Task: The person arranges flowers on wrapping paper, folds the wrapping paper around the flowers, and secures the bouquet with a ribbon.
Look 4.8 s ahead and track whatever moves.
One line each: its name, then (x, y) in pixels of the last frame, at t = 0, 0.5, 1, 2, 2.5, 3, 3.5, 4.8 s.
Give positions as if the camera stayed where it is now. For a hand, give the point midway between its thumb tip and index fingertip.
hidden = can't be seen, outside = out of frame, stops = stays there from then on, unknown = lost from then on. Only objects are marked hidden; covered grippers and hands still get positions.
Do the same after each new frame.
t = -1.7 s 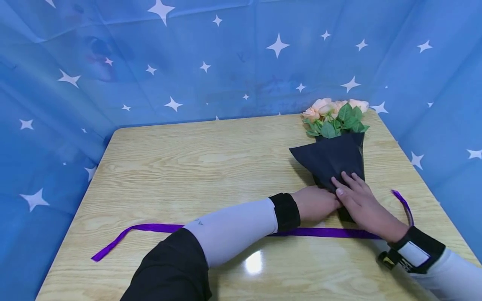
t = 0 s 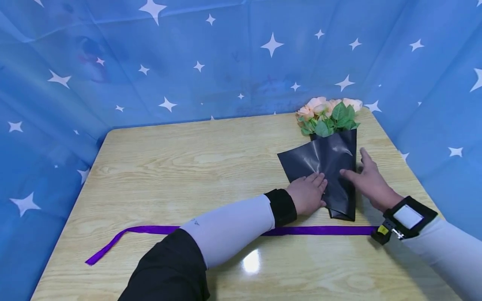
bunch of peach roses: (328, 116) (325, 116) (290, 109) (255, 84) (244, 90) (240, 126) (249, 143) (245, 140)
black wrapping paper: (334, 171) (327, 169) (290, 172) (262, 172) (257, 173) (263, 188) (263, 211) (261, 203)
left hand: (324, 192) (313, 192) (289, 170) (255, 154) (250, 158) (252, 174) (249, 194) (253, 211)

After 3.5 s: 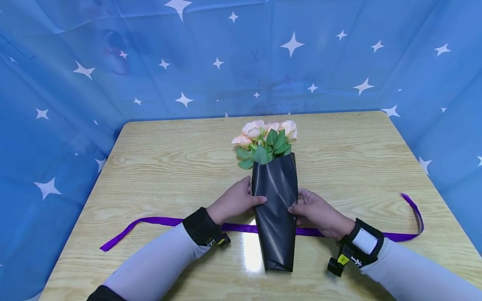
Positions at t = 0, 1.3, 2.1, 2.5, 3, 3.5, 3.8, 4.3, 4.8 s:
bunch of peach roses: (265, 141) (261, 138) (263, 128) stops
black wrapping paper: (276, 210) (273, 201) (272, 186) stops
purple ribbon: (253, 229) (253, 229) (175, 210) (253, 200) (255, 200) (294, 184) (294, 181) stops
left hand: (263, 192) (266, 209) (264, 192) (258, 189) (256, 186) (256, 179) (248, 175) (216, 184) (213, 171)
right hand: (286, 200) (275, 209) (264, 191) (265, 193) (285, 197) (303, 184) (304, 180) (317, 181) (319, 177)

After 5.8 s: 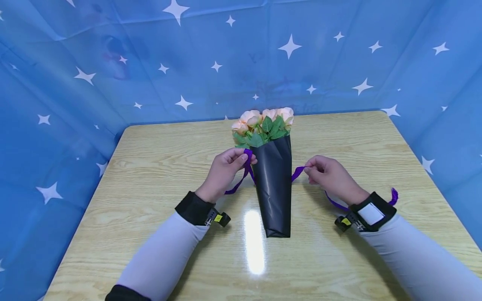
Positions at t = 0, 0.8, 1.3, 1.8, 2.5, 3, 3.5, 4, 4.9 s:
purple ribbon: (293, 177) (293, 181) (286, 172) (284, 169) (282, 171) stops
left hand: (248, 155) (280, 156) (288, 165) (284, 167) (275, 163) (279, 161) stops
right hand: (304, 170) (314, 179) (280, 159) (268, 140) (277, 146) (281, 166) (283, 167) (285, 168) (280, 168)

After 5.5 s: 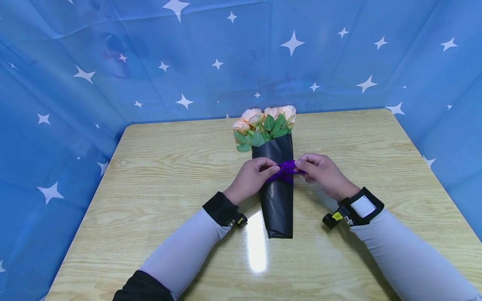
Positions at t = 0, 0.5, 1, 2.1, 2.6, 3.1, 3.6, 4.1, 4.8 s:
purple ribbon: (285, 171) (282, 169) (275, 173) (276, 179) (280, 177) stops
left hand: (277, 168) (262, 171) (245, 174) (228, 181) (213, 182) (209, 183) (211, 182) (230, 176) (239, 170)
right hand: (294, 167) (307, 157) (311, 163) (332, 178) (341, 177) stops

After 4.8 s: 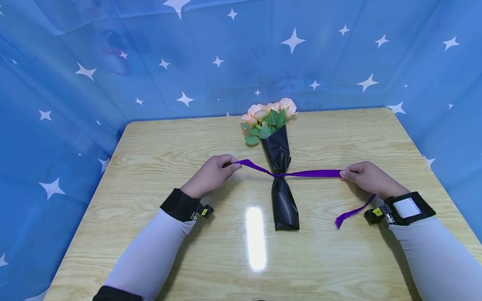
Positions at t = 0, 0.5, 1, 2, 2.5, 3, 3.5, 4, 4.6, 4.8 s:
left hand: (239, 168) (263, 155) (277, 155) (278, 163) (276, 161) (276, 165) (275, 169) (275, 167) (275, 162) (280, 165)
right hand: (339, 177) (339, 177) (340, 177) (341, 175) (324, 139) (262, 140) (231, 153) (246, 145) (274, 155) (278, 162)

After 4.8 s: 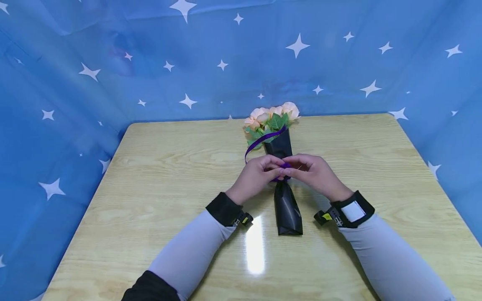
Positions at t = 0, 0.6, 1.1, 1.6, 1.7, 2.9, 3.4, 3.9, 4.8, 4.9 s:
purple ribbon: (283, 171) (278, 171) (275, 169) (275, 169) (276, 169) (281, 169) (283, 169) (280, 169) (281, 181) (280, 180)
left hand: (283, 169) (269, 159) (245, 168) (254, 165) (257, 168) (302, 195) (300, 197) (273, 169) (286, 170) (284, 167)

